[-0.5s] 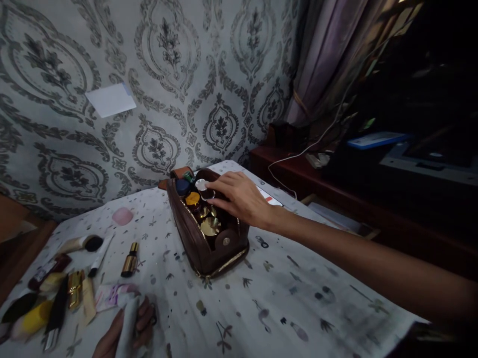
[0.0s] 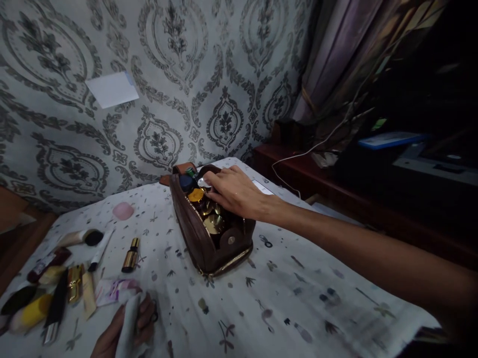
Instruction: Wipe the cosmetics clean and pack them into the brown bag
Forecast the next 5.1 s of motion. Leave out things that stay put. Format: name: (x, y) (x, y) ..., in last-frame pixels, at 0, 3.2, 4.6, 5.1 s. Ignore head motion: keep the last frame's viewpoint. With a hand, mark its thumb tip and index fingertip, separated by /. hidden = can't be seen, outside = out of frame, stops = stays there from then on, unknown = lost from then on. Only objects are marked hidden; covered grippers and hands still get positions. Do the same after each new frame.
white wipe: (128, 324) (82, 355) hidden (23, 261)
dark red jar with white lid: (47, 265) (47, 265) (47, 265) (80, 285)
left hand: (138, 301)/(139, 295) (77, 327)/(103, 315) unknown
right hand: (208, 192)/(208, 184) outside/(84, 337) (106, 329)/(114, 324) (106, 332)/(111, 331)

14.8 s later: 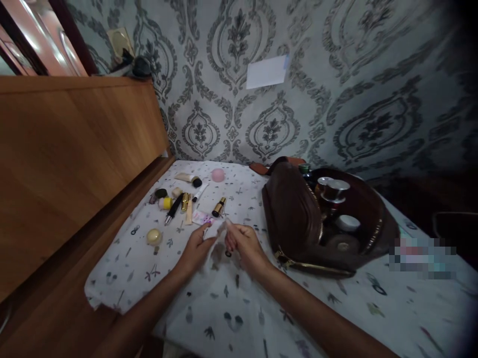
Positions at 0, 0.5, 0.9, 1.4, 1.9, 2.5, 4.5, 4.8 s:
white wipe: (217, 239) (194, 226) (182, 219) (168, 212) (176, 215) hidden (149, 197) (184, 220)
black tube with silver cap: (173, 208) (173, 208) (173, 208) (173, 208) (189, 195) (195, 210) stops
pink lip gloss tube: (152, 198) (152, 198) (152, 198) (152, 198) (152, 198) (152, 198) hidden (194, 216)
right hand: (227, 219)/(235, 244) (225, 229)/(230, 251) (224, 228)/(233, 251) (221, 226)/(226, 249) stops

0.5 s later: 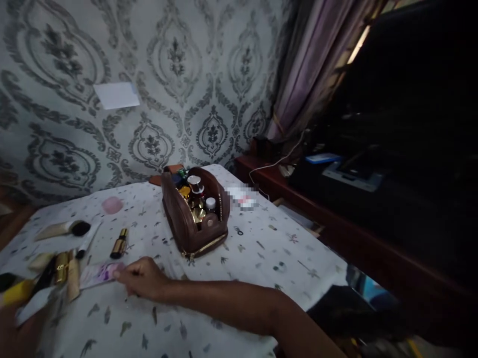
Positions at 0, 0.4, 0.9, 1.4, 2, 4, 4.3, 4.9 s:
white wipe: (67, 300) (43, 304) (11, 310) (27, 306) hidden outside (49, 301) (55, 325)
black tube with silver cap: (45, 275) (45, 275) (45, 275) (57, 256) (79, 268) stops
pink lip gloss tube: outside outside outside outside outside hidden (72, 281) (78, 299)

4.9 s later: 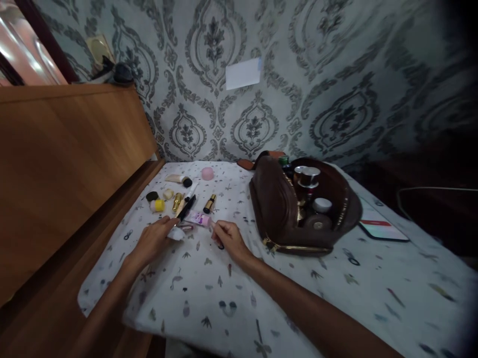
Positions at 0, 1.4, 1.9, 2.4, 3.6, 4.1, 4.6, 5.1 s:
white wipe: (176, 234) (215, 180) (188, 164) (152, 178) hidden hidden hidden hidden
left hand: (165, 236)/(179, 222) (219, 182)/(214, 181) (194, 165)/(193, 161) (154, 171)/(156, 180) (187, 215)/(181, 214) (167, 199)/(170, 200) (184, 219)/(178, 218) (179, 209)/(176, 216)
right hand: (210, 221)/(214, 238) (224, 260)/(233, 263) (207, 279)/(215, 281) (216, 250)/(229, 265) (219, 239)/(228, 253) (216, 236)/(225, 253) stops

